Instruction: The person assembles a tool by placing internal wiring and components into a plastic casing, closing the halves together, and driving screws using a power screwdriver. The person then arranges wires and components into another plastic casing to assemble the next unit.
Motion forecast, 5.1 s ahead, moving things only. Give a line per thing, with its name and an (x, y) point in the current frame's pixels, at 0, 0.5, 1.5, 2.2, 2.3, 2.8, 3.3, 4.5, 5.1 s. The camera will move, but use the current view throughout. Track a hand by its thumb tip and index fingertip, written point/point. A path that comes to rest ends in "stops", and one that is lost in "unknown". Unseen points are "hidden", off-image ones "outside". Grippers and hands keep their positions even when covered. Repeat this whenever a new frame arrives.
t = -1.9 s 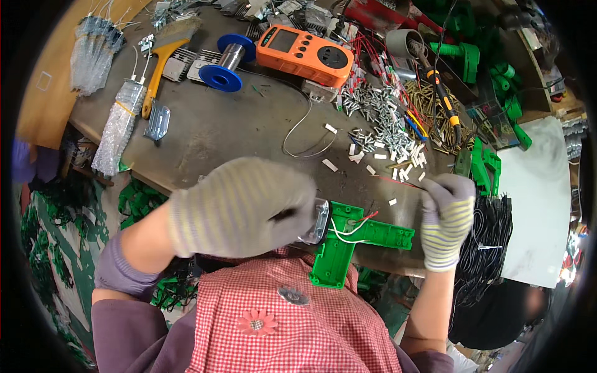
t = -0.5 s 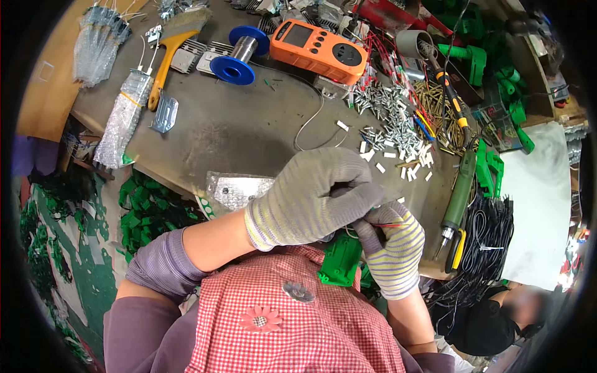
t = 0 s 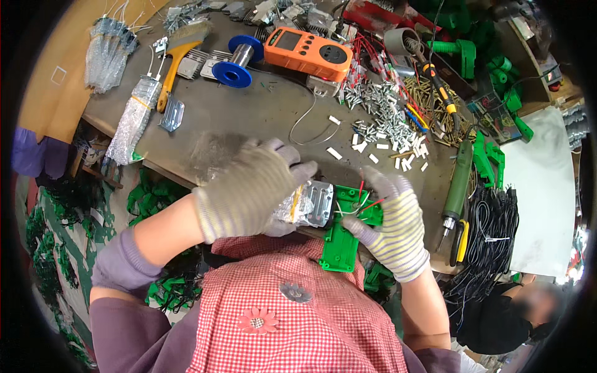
green plastic casing half: (347, 224) (350, 229) (352, 204) (346, 208) stops
bubble-wrapped heating plate with white leads: (289, 203) (280, 213) (286, 186) (249, 164) stops
red two-lead wire: (367, 200) (379, 240) (358, 179) (355, 171) (356, 169) (372, 167) stops
left hand: (288, 228)/(309, 173) (302, 216)/(326, 188) (301, 204)/(320, 158) (342, 181)/(336, 171) (341, 182)/(340, 173) (338, 171)/(332, 161) (328, 196)/(330, 190) (332, 159)/(336, 144) (344, 182)/(340, 175)
right hand: (347, 222)/(371, 174) (360, 231)/(357, 199) (377, 214)/(401, 183) (357, 190)/(366, 183) (354, 189)/(357, 180) (354, 208)/(357, 198) (366, 183)/(363, 183) (333, 197)/(339, 192) (339, 200)/(349, 192)

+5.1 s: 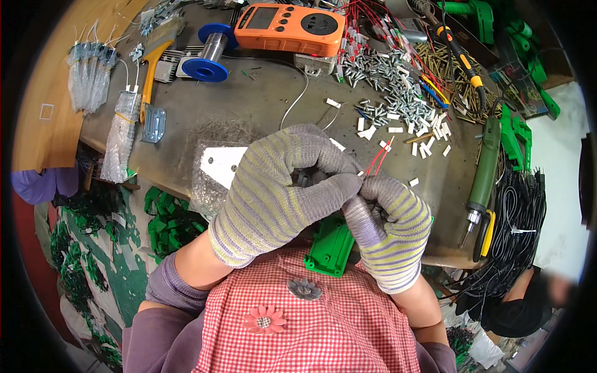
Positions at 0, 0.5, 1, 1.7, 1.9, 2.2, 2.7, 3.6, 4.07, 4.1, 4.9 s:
small white insulating sleeve: hidden hidden hidden hidden hidden hidden (389, 131) (390, 199) (375, 202) (371, 203) (367, 204)
left hand: (346, 185)/(340, 177) (353, 209)/(346, 195) (354, 218)/(353, 202) (356, 225)/(352, 209) (352, 223)/(346, 208) (353, 215)/(348, 201) (353, 210)/(347, 199) (350, 210)/(344, 195) (351, 215)/(344, 202) (351, 216)/(344, 202) (358, 216)/(353, 197)
right hand: (343, 204)/(354, 193) (380, 202)/(377, 193) (381, 222)/(389, 201) (377, 223)/(385, 228) (366, 233)/(380, 222) (419, 139)/(421, 140) (395, 131)/(402, 123) (391, 206)/(401, 190) (384, 209)/(387, 195) (381, 209)/(384, 195) (373, 209)/(383, 197)

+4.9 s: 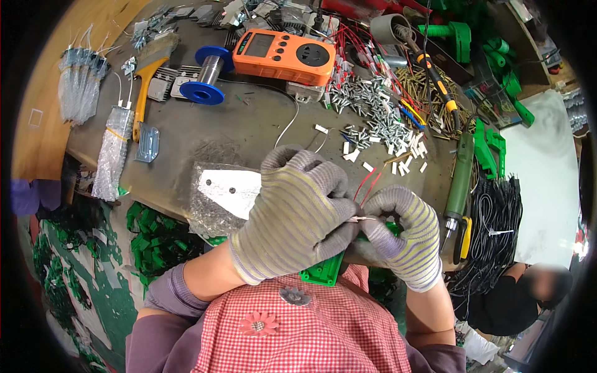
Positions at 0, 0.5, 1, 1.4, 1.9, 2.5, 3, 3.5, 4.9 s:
green plastic casing half: (334, 256) (334, 256) (334, 256) (334, 256) (334, 256) (334, 256) (334, 256) (340, 228) (341, 230)
bubble-wrapped heating plate with white leads: (229, 196) (229, 196) (229, 196) (229, 196) (229, 196) (229, 196) (229, 196) (260, 204) (251, 204)
black power cord: hidden hidden hidden hidden hidden hidden hidden (488, 263) (453, 170)
left hand: (347, 230)/(342, 213) (339, 229)/(337, 214) (342, 231)/(340, 216) (354, 235)/(354, 216) (345, 231)/(345, 217) (327, 224)/(324, 213) (326, 215)/(326, 208) (285, 229)/(279, 171) (294, 243)/(307, 182)
right hand: (360, 224)/(368, 212) (364, 221)/(371, 215) (405, 209)/(411, 199) (369, 232)/(370, 219) (365, 223)/(376, 216) (338, 218)/(339, 215) (464, 241)/(474, 230) (502, 258)/(499, 255) (480, 170)/(483, 164)

